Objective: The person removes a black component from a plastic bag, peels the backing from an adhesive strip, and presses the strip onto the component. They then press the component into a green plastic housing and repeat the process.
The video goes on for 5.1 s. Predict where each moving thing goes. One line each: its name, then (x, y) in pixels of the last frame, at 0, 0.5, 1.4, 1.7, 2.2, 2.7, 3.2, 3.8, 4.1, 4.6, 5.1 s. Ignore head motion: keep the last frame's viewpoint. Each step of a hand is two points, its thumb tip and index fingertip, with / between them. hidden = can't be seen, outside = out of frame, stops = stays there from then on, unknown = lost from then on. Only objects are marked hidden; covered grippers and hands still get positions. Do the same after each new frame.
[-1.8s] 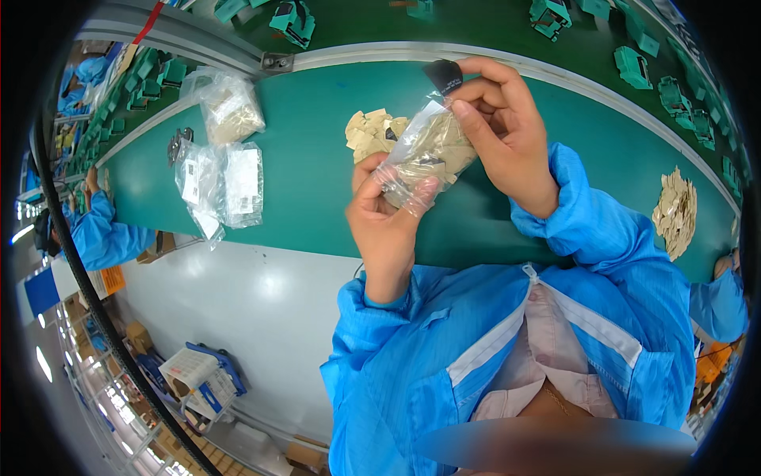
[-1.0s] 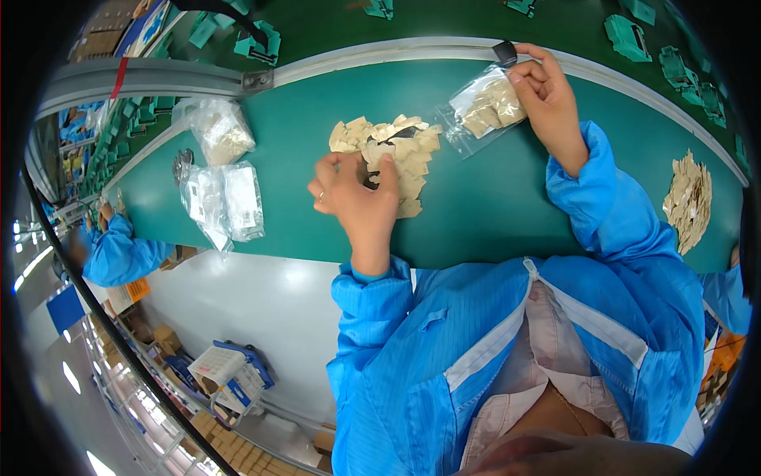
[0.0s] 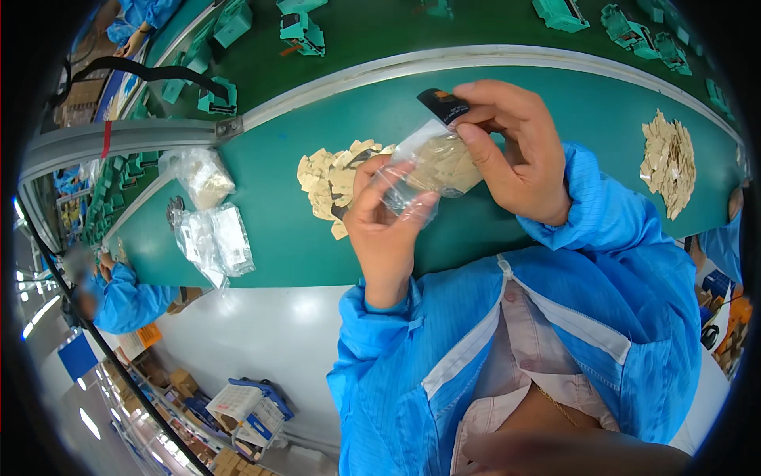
clear plastic bag: (428, 169) (422, 177) (430, 145) (434, 147) (433, 147) (433, 147) (437, 150) (478, 105) (484, 119) (498, 123) (508, 145)
black adhesive label: (444, 105) (461, 110) (447, 69) (451, 67) (452, 63) (450, 67) (446, 80) (508, 40) (507, 56) (527, 63) (542, 79)
bunch of tan-backed labels: (446, 164) (449, 170) (449, 134) (449, 136) (444, 138) (442, 142) (439, 148) (396, 174) (401, 177) (392, 167) (392, 167)
black adhesive label: hidden hidden hidden hidden hidden hidden hidden (442, 226) (442, 226) (420, 207) (399, 189)
tan-backed label: hidden hidden hidden hidden hidden hidden hidden (461, 254) (461, 254) (461, 254) (390, 213)
left hand: (433, 195)/(407, 155) (445, 193)/(416, 162) (452, 164)/(433, 139) (453, 165)/(436, 135) (451, 160)/(431, 129) (456, 160)/(440, 133) (462, 151)/(448, 134) (404, 182)/(389, 172) (406, 189)/(393, 169) (436, 235)/(444, 214) (394, 215)/(407, 199)
right hand: (462, 134)/(462, 82) (465, 136)/(474, 89) (459, 103)/(455, 71) (462, 100)/(459, 67) (460, 105)/(462, 63) (459, 109)/(461, 68) (464, 113)/(460, 78) (514, 68)/(518, 40) (515, 83)/(517, 57) (534, 84)/(537, 60) (553, 102)/(550, 86)

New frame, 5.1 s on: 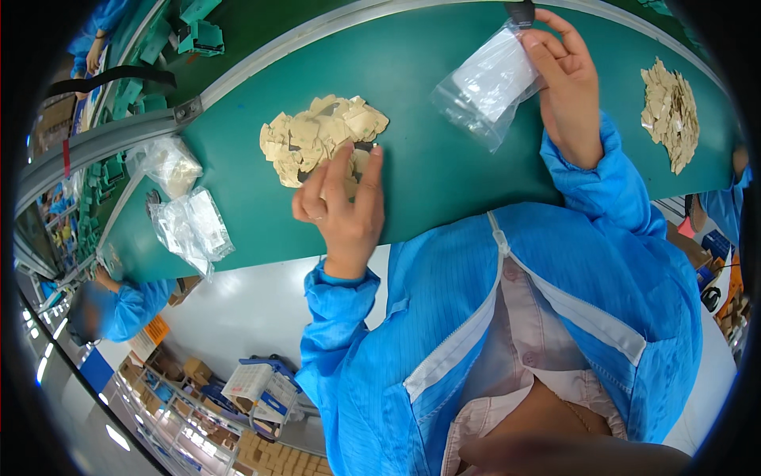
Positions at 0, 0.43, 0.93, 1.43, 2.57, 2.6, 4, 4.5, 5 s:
clear plastic bag: (487, 86) (424, 138) (208, 224) (195, 217) (204, 221) stops
black adhesive label: (521, 12) (456, 25) (511, 11) (509, 17) outside outside hidden hidden hidden
green plastic housing: hidden hidden hidden hidden outside outside (502, 158) stops
left hand: (365, 175)/(377, 156) (391, 175)/(354, 128) (221, 233)/(207, 222) (204, 225)/(189, 214) (483, 88)/(442, 46) (470, 79)/(417, 39) (518, 161)/(514, 126) stops
right hand: (536, 36)/(531, 20) (469, 68)/(468, 17) (515, 47)/(516, 13) (514, 53)/(520, 16) outside outside (538, 153)/(545, 152) (541, 150)/(547, 151) (545, 152)/(553, 149)

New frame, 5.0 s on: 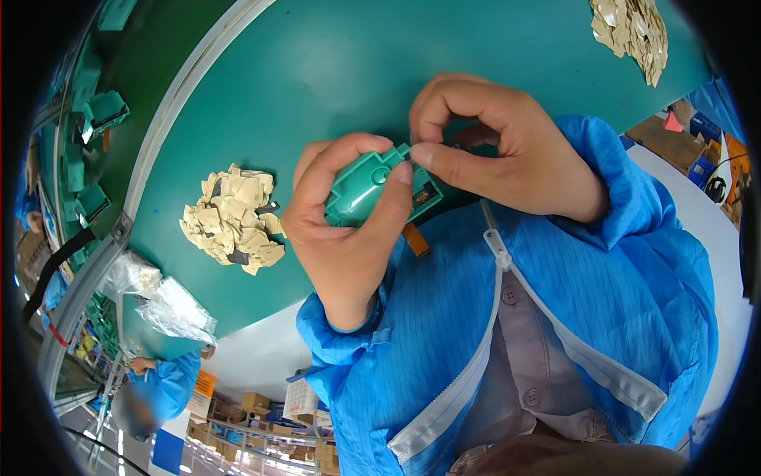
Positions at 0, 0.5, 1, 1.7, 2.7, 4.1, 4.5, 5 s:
black adhesive label: hidden (432, 174) (433, 197) (430, 212) (432, 209) (424, 197) (194, 84) hidden
green plastic housing: (378, 190) (386, 191) (400, 191) (414, 196) (415, 194) (431, 194) (210, 68) (132, 46)
left hand: (401, 170)/(381, 144) (402, 184)/(380, 152) (399, 207)/(373, 175) (404, 219)/(375, 193) (408, 219)/(378, 192) (400, 230)/(365, 200) (249, 217)/(204, 208) (268, 186)/(242, 180)
right hand: (424, 160)/(438, 147) (429, 158)/(436, 154) (433, 183)/(436, 179) (436, 197)/(445, 191) (440, 193)/(453, 188) (453, 121)/(432, 104) (194, 72)/(205, 61) unknown

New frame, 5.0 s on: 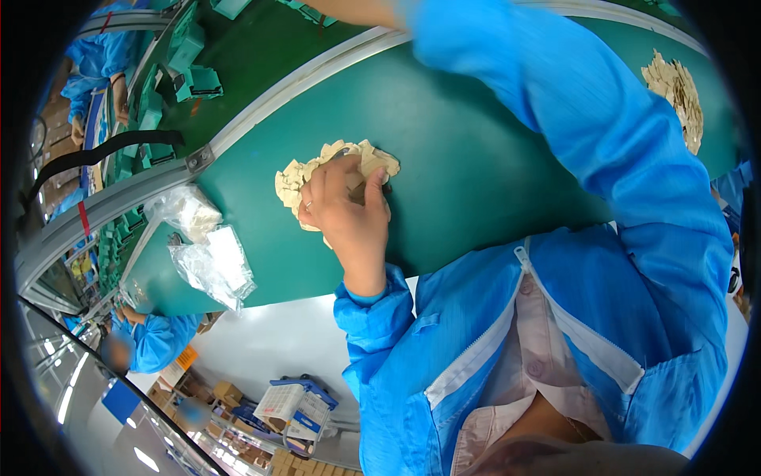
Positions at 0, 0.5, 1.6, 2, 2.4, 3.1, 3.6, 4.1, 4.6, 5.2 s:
green plastic housing: (309, 10) (265, 47) stops
black adhesive label: hidden hidden (499, 172) (487, 163) (499, 156) (494, 152) (496, 165) (515, 201) (507, 129) (478, 19)
green plastic housing: hidden hidden hidden hidden hidden hidden hidden outside outside (462, 136)
small tan backing paper: hidden hidden hidden (628, 89) hidden hidden hidden hidden (516, 119) (516, 119)
larger tan backing paper: hidden hidden hidden (488, 172) (498, 158) (482, 154) (521, 139) (539, 141) (556, 143) (556, 143)
left hand: (374, 171)/(358, 158) (382, 166)/(377, 158) (488, 183)/(489, 171) (481, 170)/(482, 154) (500, 171)/(495, 154) (493, 166)/(489, 152) (488, 182)/(483, 167) (499, 190)/(480, 162) (433, 146)/(421, 124) (460, 152)/(378, 92)
right hand: outside (471, 161)/(463, 135) (520, 166)/(521, 164) (634, 101)/(643, 83) (520, 157)/(514, 148) (514, 163)/(520, 152) (538, 138)/(550, 130) (523, 187)/(514, 174) (455, 20)/outside (517, 102)/(481, 38)

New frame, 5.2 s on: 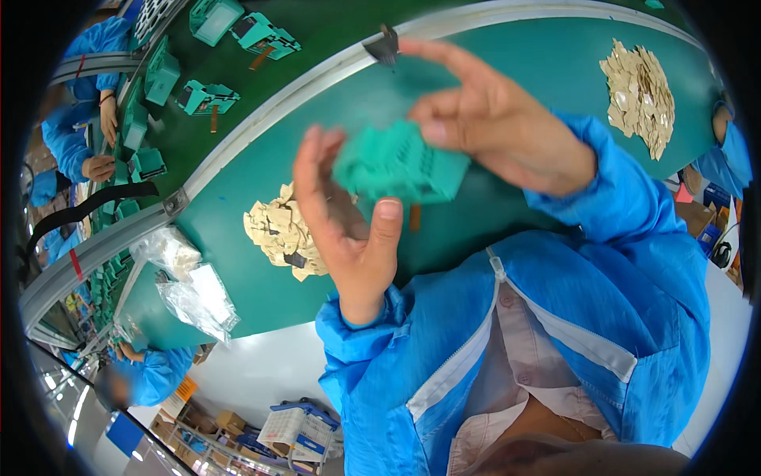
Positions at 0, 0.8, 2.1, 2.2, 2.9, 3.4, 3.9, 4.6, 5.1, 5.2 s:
black adhesive label: (383, 46) hidden (484, 224) (484, 229) (472, 242) (472, 244) (475, 242) (473, 238) (479, 239) (481, 239)
green plastic housing: (400, 164) (431, 233) (444, 243) (444, 244) (455, 249) (457, 248) (459, 245) (462, 241) (470, 240) (473, 239)
left hand: (385, 185)/(299, 141) (448, 226)/(442, 194) (462, 234)/(454, 204) (461, 239)/(454, 207) (448, 251)/(444, 218) (436, 250)/(435, 216) (454, 250)/(445, 218) (454, 253)/(443, 219) (460, 256)/(447, 224) (463, 254)/(448, 223)
right hand: (430, 125)/(397, 63) (479, 210)/(484, 203) (488, 214)/(486, 213) (485, 220)/(483, 218) (481, 228)/(484, 228) (484, 228)/(487, 223) (483, 226)/(488, 223) (482, 230)/(482, 204) (492, 231)/(486, 205) (496, 231)/(484, 210)

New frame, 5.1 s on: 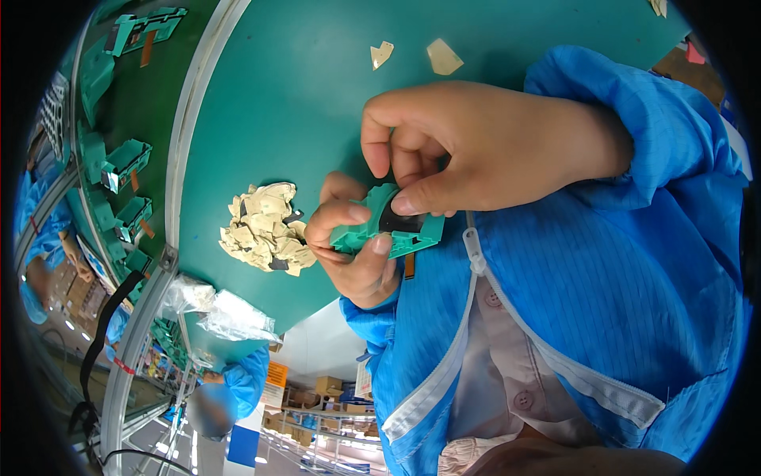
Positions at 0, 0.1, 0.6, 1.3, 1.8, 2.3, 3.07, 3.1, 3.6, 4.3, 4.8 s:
black adhesive label: (401, 219) (402, 219) (402, 222) (400, 220) (399, 221) (361, 235) hidden hidden hidden hidden hidden
green plastic housing: (388, 226) (389, 225) (386, 224) (387, 221) (387, 222) (368, 237) (116, 146) (117, 155) (120, 211) stops
black adhesive label: hidden hidden hidden hidden hidden hidden hidden hidden hidden (307, 205) (300, 188)
left hand: (388, 243)/(359, 212) (389, 241)/(360, 211) (387, 243)/(355, 213) (386, 242)/(355, 211) (382, 240)/(354, 212) (344, 265)/(318, 235) (273, 210)/(253, 214) (273, 207)/(255, 211) (259, 236)/(251, 227) (320, 212)/(302, 205) (307, 196)/(291, 184)
right hand: (408, 209)/(395, 172) (409, 212)/(396, 179) (410, 207)/(390, 174) (410, 208)/(389, 178) (403, 207)/(387, 167) (355, 217)/(394, 222) (113, 162)/(100, 139) (112, 166)/(96, 143) (313, 220)/(297, 213) (329, 204)/(310, 201) (336, 142)/(333, 139)

